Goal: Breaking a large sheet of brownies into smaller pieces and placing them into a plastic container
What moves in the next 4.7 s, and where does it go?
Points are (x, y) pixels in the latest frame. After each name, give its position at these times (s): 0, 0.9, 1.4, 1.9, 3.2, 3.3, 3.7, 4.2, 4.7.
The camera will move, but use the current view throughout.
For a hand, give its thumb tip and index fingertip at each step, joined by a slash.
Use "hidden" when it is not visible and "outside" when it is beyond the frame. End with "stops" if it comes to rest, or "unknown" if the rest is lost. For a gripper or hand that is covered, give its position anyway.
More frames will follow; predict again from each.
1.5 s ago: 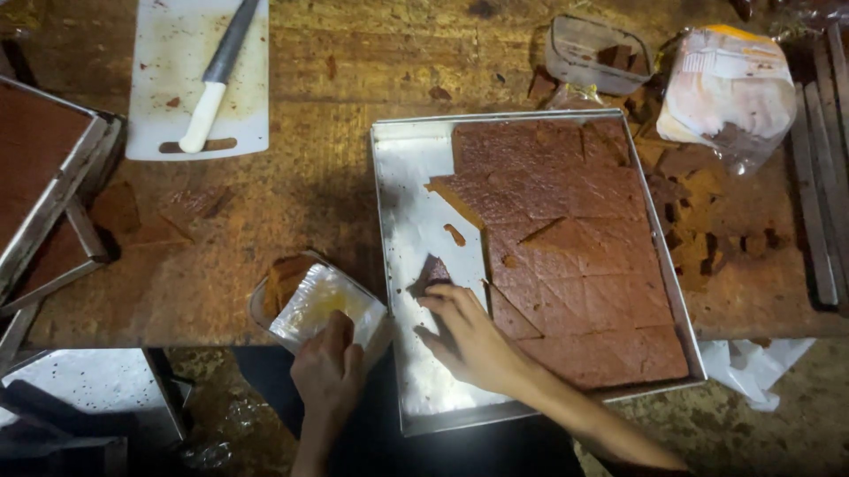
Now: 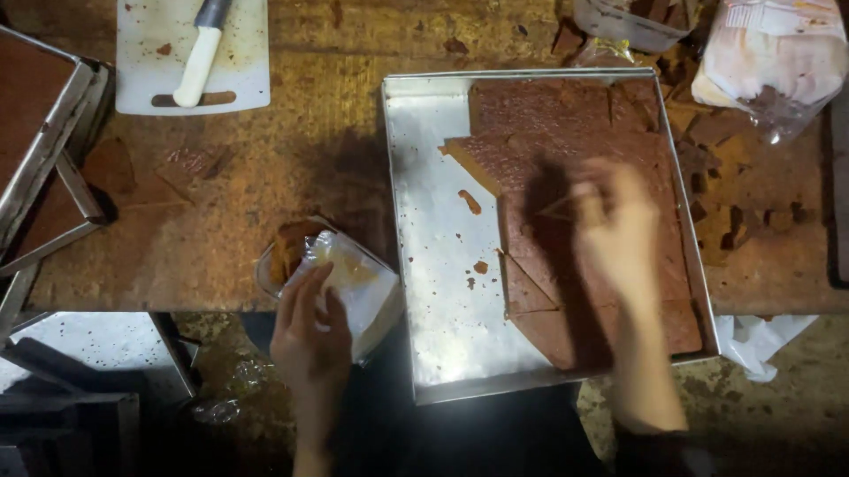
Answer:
triangular brownie piece: (558, 212) (565, 217) (572, 244) (572, 244) (476, 281) (473, 284) (479, 285) (515, 287) (488, 274)
clear plastic wrapper with gold print: (340, 272) (344, 272) (349, 269) (347, 269) (422, 232) (439, 231) (455, 231) (471, 243) (479, 251)
left hand: (327, 289)/(329, 267) (373, 303)/(376, 282) (374, 299)/(381, 282) (369, 297)/(375, 280) (446, 289)/(472, 249) (468, 286)/(474, 244) (469, 278)/(476, 243) (505, 308)/(520, 254) (517, 313)/(538, 264)
right hand: (586, 188)/(580, 170) (585, 234)/(598, 198) (724, 184)/(745, 148) (751, 196)/(766, 194) (494, 303)/(510, 283) (484, 309)/(484, 285) (483, 313)/(475, 286) (512, 315)/(516, 287) (522, 302)/(521, 294)

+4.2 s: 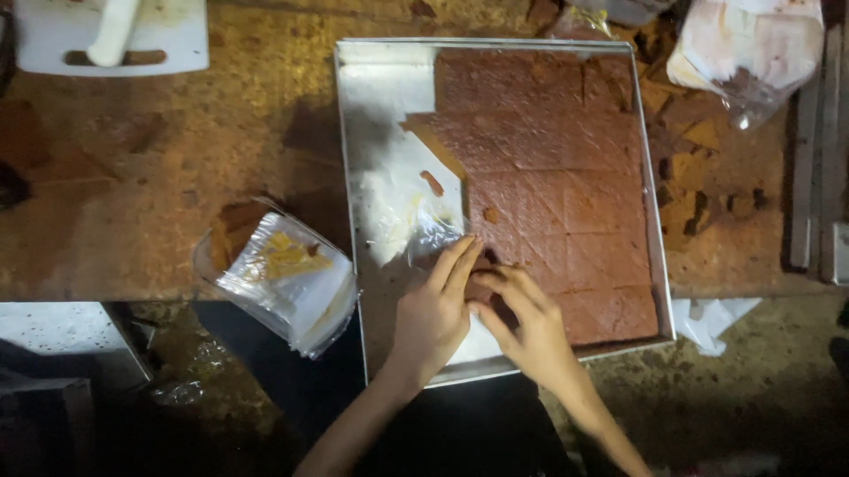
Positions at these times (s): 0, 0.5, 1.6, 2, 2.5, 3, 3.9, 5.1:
triangular brownie piece: (480, 272) (453, 258) hidden hidden hidden hidden hidden hidden
dark triangular brownie piece: (313, 129) (313, 129) (313, 129) (293, 127) (295, 175) (408, 252) (461, 190) hidden
brownie wedge: (443, 138) (443, 138) (443, 138) (443, 138) (443, 138) (443, 138) (443, 138) (477, 156)
clear plastic wrapper with gold print: hidden hidden (284, 260) (279, 256) (286, 255) (274, 259) (443, 192) hidden
left hand: (467, 295)/(483, 241) (479, 301)/(502, 251) (327, 282)/(329, 262) (333, 284)/(302, 315) (299, 296)/(311, 295) (319, 286)/(325, 265) (404, 314)/(414, 283) (306, 299)/(310, 286)
right hand: (473, 304)/(478, 275) (485, 289)/(484, 282) (607, 101)/(818, 20) (278, 115)/(300, 96) (273, 141)/(284, 114) (431, 282)/(438, 248) (478, 184)/(469, 118) (483, 158)/(499, 151)

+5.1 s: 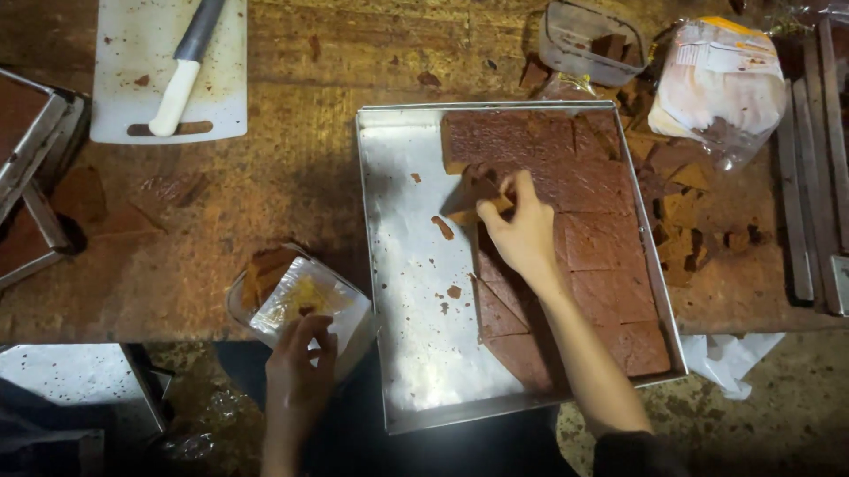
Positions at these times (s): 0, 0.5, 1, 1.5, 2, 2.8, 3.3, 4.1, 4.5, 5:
metal baking tray with brownie sheet: (512, 258) (512, 258) (512, 258) (512, 258) (512, 258) (512, 258) (518, 306) (521, 297) stops
brownie wedge: (483, 203) (495, 224) (449, 273) (361, 323) (518, 74) hidden hidden hidden hidden hidden
triangular brownie piece: (464, 136) (464, 136) (464, 136) (464, 136) (464, 136) (452, 155) (445, 165) (431, 263) (435, 290) (378, 335)
clear plastic wrapper with gold print: (305, 299) (308, 298) (304, 297) (320, 272) (490, 90) hidden hidden hidden hidden hidden
clear plastic wrapper with gold print: hidden hidden hidden hidden (305, 299) (308, 299) (306, 302) (307, 294) (306, 298) (327, 278)
left hand: (328, 337)/(332, 324) (330, 355)/(322, 352) (308, 360)/(331, 338) (354, 319)/(340, 288) (398, 368)/(394, 348) (322, 338)/(327, 334) (331, 343)/(327, 326) (319, 351)/(338, 345) (315, 345)/(326, 334) (371, 331)/(359, 289)
right hand: (488, 204)/(502, 197) (515, 240)/(524, 229) (475, 302)/(484, 267) (383, 360)/(365, 327) (557, 166)/(597, 103) (428, 143)/(460, 111) (433, 171)/(465, 142) (413, 294)/(423, 280) (446, 307)/(469, 273) (393, 376)/(379, 331)

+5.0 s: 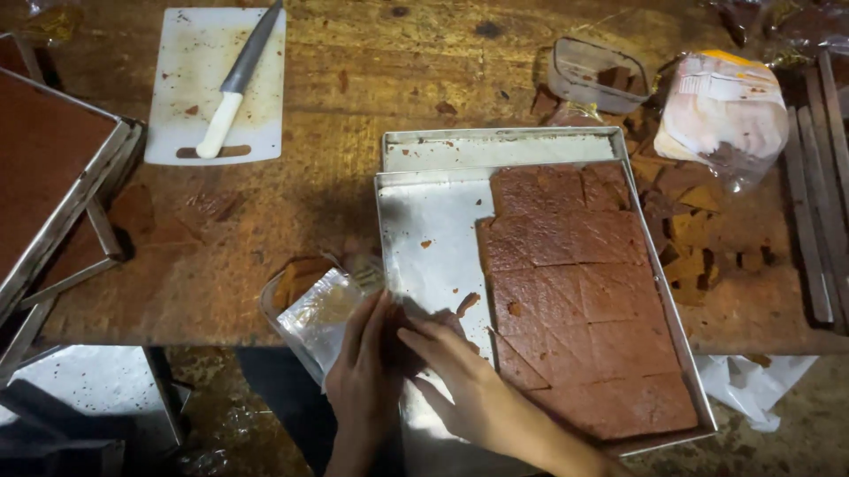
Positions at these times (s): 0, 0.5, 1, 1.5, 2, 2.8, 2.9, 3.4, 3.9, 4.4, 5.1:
triangular brownie piece: (402, 338) (487, 275) hidden hidden hidden hidden hidden hidden hidden hidden hidden
small triangular brownie piece: hidden (450, 333) (430, 327) (431, 328) (471, 325) (392, 338) (397, 331) (418, 327) (430, 331) (454, 351) hidden
clear plastic wrapper with gold print: (356, 285) (473, 280) hidden hidden hidden hidden hidden hidden hidden hidden hidden
clear plastic wrapper with gold print: hidden (339, 313) (334, 307) (333, 310) (331, 309) (356, 272) (357, 276) (383, 271) (424, 315) (447, 333) hidden
left hand: (393, 338)/(384, 296) (445, 378)/(460, 356) (376, 335)/(348, 350) (345, 348)/(345, 346) (344, 348)/(349, 333) (396, 338)/(378, 296) (415, 336)/(385, 296) (412, 337)/(411, 287) (466, 383)/(462, 357) (480, 421)/(478, 376) (377, 333)/(346, 359)
right hand: (414, 379)/(403, 334) (501, 267)/(491, 229) (435, 330)/(431, 298) (438, 345)/(428, 316) (466, 352)/(474, 336) (420, 379)/(403, 355) (427, 366)/(406, 339) (436, 351)/(423, 327) (454, 363)/(455, 322) (490, 376)/(437, 348) (517, 431)/(489, 392)

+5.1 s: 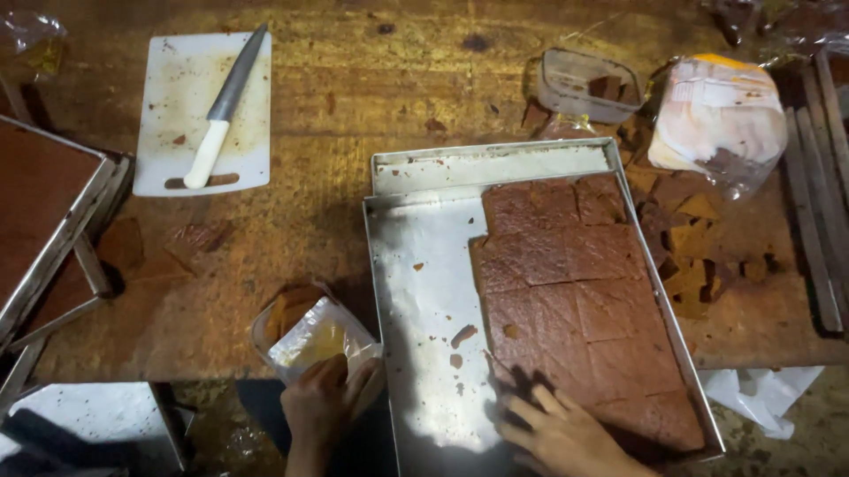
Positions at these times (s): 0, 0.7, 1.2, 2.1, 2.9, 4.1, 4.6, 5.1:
triangular brownie piece: (515, 374) (515, 379) (554, 285) (540, 299) (540, 314) (523, 305) stops
triangular brownie piece: hidden hidden hidden hidden (600, 277) (584, 297) (628, 307) (609, 307)
clear plastic wrapper with gold print: (320, 342) (323, 337) (321, 337) (342, 330) (346, 333) (353, 330) (354, 333) (365, 337)
left hand: (370, 362)/(340, 389) (353, 378)/(357, 376) (345, 366)/(358, 343) (369, 368)/(382, 347) (372, 369)/(386, 350) (383, 373)/(399, 353) (385, 376)/(402, 356) (400, 375)/(414, 358)
right hand: (518, 456)/(488, 417) (522, 419)/(515, 393) (565, 269)/(583, 249) (548, 315)/(574, 283) (562, 330)/(574, 317) (589, 308)/(598, 283) (654, 300)/(661, 298) (665, 244)/(697, 236)

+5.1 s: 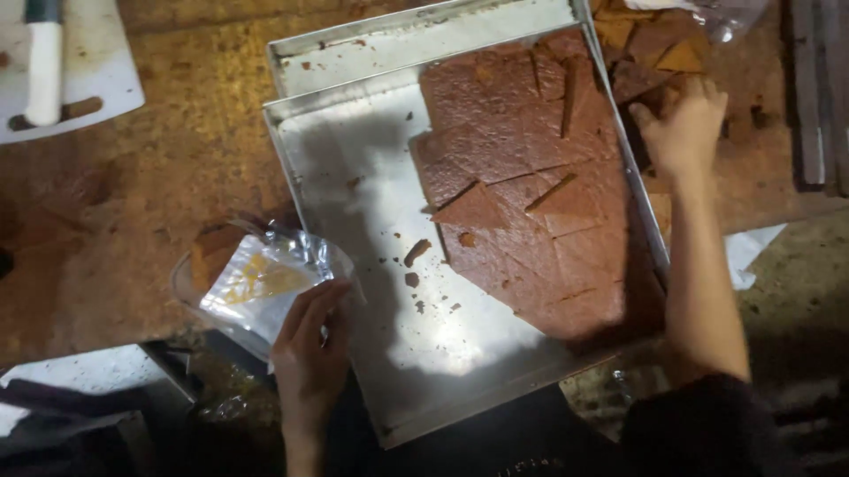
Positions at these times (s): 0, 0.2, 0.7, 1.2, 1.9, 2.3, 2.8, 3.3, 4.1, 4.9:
thick brownie wedge: (580, 99) (580, 99) (580, 99) (580, 99) (580, 99) (580, 99) (580, 99) (580, 99) (571, 125) (388, 280)
thin brownie scrap: hidden hidden (634, 161) (561, 186) stops
thin brownie scrap: hidden hidden hidden hidden (669, 146) (655, 144) (473, 202) stops
clear plastic wrapper with gold print: (276, 276) (267, 274) (269, 269) (269, 272) (267, 274) (268, 271) (259, 279) (260, 277) (265, 275) (351, 261)
left hand: (336, 307)/(347, 287) (325, 314)/(337, 289) (332, 300)/(344, 284) (323, 304)/(334, 286) (322, 306)/(332, 282) (325, 301)/(335, 282) (315, 309)/(326, 291) (314, 309)/(322, 290) (307, 303)/(321, 282) (356, 303)/(362, 253)
right hand: (633, 107)/(670, 91) (680, 93)/(689, 84) (657, 179)/(657, 146) (587, 192)/(585, 176) (660, 154)/(677, 138) (681, 148)/(687, 140) (485, 202)/(488, 189) (589, 133)/(578, 139) (575, 133)/(567, 105) (403, 313)/(402, 282)

